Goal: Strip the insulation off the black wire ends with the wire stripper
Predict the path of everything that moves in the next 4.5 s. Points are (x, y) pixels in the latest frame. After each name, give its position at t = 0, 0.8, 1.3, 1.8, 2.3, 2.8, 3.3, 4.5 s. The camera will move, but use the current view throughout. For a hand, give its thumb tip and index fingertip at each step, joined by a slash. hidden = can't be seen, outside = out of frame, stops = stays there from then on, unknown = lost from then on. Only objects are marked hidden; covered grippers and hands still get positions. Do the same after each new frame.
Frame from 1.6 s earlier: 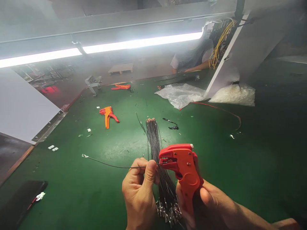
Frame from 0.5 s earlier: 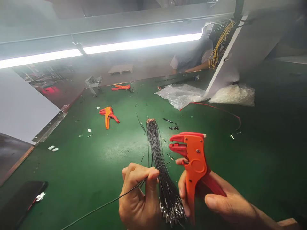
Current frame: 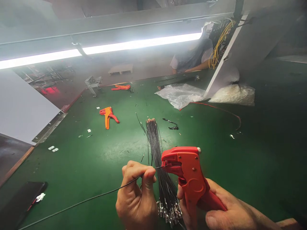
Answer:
orange and red wire stripper: (192, 177) (191, 182) (191, 184) (193, 181) (191, 175) (202, 157) (203, 157) (184, 170)
black wire with metal terminal: (106, 194) (100, 183) (109, 173) (112, 170) (117, 166) (110, 173) (114, 181) (128, 180)
left hand: (148, 169)/(155, 175) (150, 168)/(155, 176) (150, 166)/(154, 178) (148, 165)/(153, 177) (151, 164)/(155, 175) (150, 163)/(153, 170) (153, 165)/(155, 174) (167, 172)/(172, 186)
right hand: (212, 226)/(182, 200) (209, 223)/(190, 210) (210, 229)/(188, 215) (212, 220)/(196, 221) (207, 207)/(188, 197) (209, 184)/(186, 166) (214, 180)/(191, 170) (196, 201)/(171, 186)

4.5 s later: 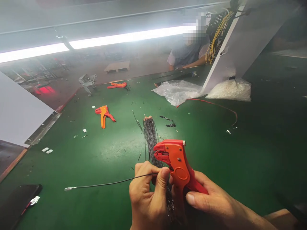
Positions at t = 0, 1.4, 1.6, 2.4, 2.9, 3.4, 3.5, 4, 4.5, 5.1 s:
orange and red wire stripper: (179, 169) (186, 162) (196, 156) (193, 159) (202, 161) (204, 160) (199, 162) (193, 173) (190, 181) (192, 178)
black wire with metal terminal: (122, 181) (114, 168) (131, 175) (138, 173) (146, 176) (147, 169) (144, 167) (129, 168) (113, 172) (117, 172)
left hand: (163, 171)/(167, 185) (147, 161)/(150, 179) (165, 169)/(167, 182) (173, 170)/(172, 190) (181, 178)/(179, 198) (161, 165)/(160, 182) (157, 162)/(157, 177) (141, 161)/(143, 172) (126, 161)/(130, 171) (128, 164)/(132, 172)
right hand: (191, 200)/(166, 184) (190, 189)/(176, 181) (199, 183)/(181, 168) (204, 198)/(178, 176) (225, 210)/(186, 184) (227, 212)/(181, 181) (220, 210)/(181, 179) (214, 225)/(178, 200) outside/(175, 210) outside/(174, 202)

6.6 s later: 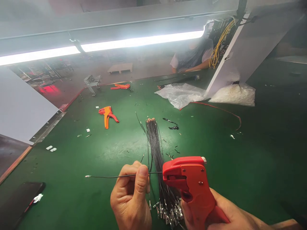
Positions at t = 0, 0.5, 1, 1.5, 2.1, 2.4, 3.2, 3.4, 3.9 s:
orange and red wire stripper: (198, 190) (196, 188) (195, 187) (195, 187) (196, 187) (195, 185) (193, 186) (194, 185) (196, 183)
black wire with metal terminal: (129, 176) (129, 178) (129, 177) (130, 176) (129, 175) (129, 177) (132, 164) (141, 162) (138, 164)
left hand: (143, 166)/(146, 181) (146, 167)/(156, 183) (145, 166)/(154, 184) (145, 166)/(152, 186) (145, 166)/(151, 188) (146, 167)/(155, 177) (153, 160)/(156, 175) (153, 159)/(159, 175) (156, 163)/(153, 177)
right hand: outside/(195, 229) outside/(196, 226) outside/(196, 229) outside/(197, 227) outside/(198, 227) outside/(195, 222) outside/(190, 225) outside/(192, 226) (216, 225)/(196, 228)

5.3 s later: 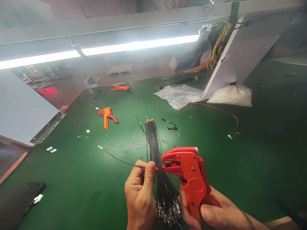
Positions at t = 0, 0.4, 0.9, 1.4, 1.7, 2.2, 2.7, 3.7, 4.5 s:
orange and red wire stripper: (192, 177) (191, 176) (185, 173) (199, 170) (192, 176) (188, 178) (190, 175) (189, 163) (186, 168)
black wire with metal terminal: (131, 165) (127, 165) (120, 176) (136, 180) (138, 181) (137, 178) (134, 181) (148, 169) (149, 164)
left hand: (154, 162)/(156, 177) (149, 161)/(150, 174) (153, 166)/(155, 180) (170, 173)/(177, 186) (167, 175)/(173, 187) (163, 174)/(172, 180) (160, 178)/(174, 177) (157, 173)/(167, 185) (159, 171)/(166, 185)
right hand: (205, 213)/(190, 209) (217, 225)/(184, 210) (203, 210)/(173, 190) (210, 200)/(177, 175) (202, 210)/(171, 181) (204, 216)/(173, 190) (203, 210)/(172, 176) (194, 186)/(171, 166) (193, 197)/(174, 185)

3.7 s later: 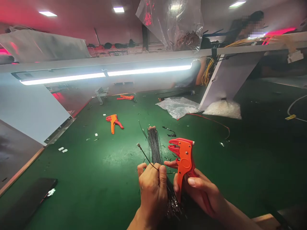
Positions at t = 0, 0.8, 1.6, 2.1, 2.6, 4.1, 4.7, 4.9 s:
black wire with metal terminal: (152, 164) (153, 161) (150, 157) (158, 160) (152, 158) (144, 172) (159, 193) (163, 196)
left hand: (159, 167)/(167, 178) (161, 166)/(167, 178) (161, 166)/(164, 175) (163, 157)/(168, 164) (165, 159)/(165, 167) (161, 169)/(165, 164) (169, 175)/(172, 175) (169, 179)/(171, 177)
right hand: (188, 178)/(171, 163) (187, 185)/(173, 177) (192, 179)/(177, 169) (191, 186)/(173, 178) (192, 180)/(176, 169) (190, 188)/(175, 185) (190, 187)/(175, 186) (189, 188)/(175, 189)

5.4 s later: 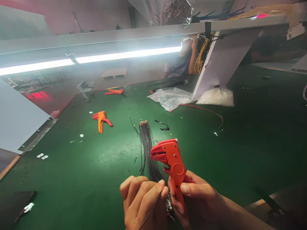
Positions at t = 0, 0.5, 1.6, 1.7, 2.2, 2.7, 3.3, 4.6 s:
orange and red wire stripper: (176, 164) (175, 167) (176, 165) (175, 167) (177, 167) (176, 172) (175, 174) (176, 171)
black wire with metal terminal: (151, 211) (151, 212) (131, 190) (130, 190) (121, 165) (122, 164) (125, 164) (125, 163)
left hand: (160, 186)/(163, 187) (159, 184)/(165, 189) (153, 175)/(158, 175) (153, 174)/(158, 175) (136, 161)/(139, 165) (140, 161)/(144, 166) (142, 161)/(147, 169) (142, 162)/(146, 168)
right hand: (181, 186)/(174, 196) (182, 185)/(176, 201) (183, 184)/(175, 196) (184, 188)/(177, 201) (185, 191)/(175, 197) (185, 200)/(177, 208) (184, 205)/(174, 211) (184, 193)/(184, 211)

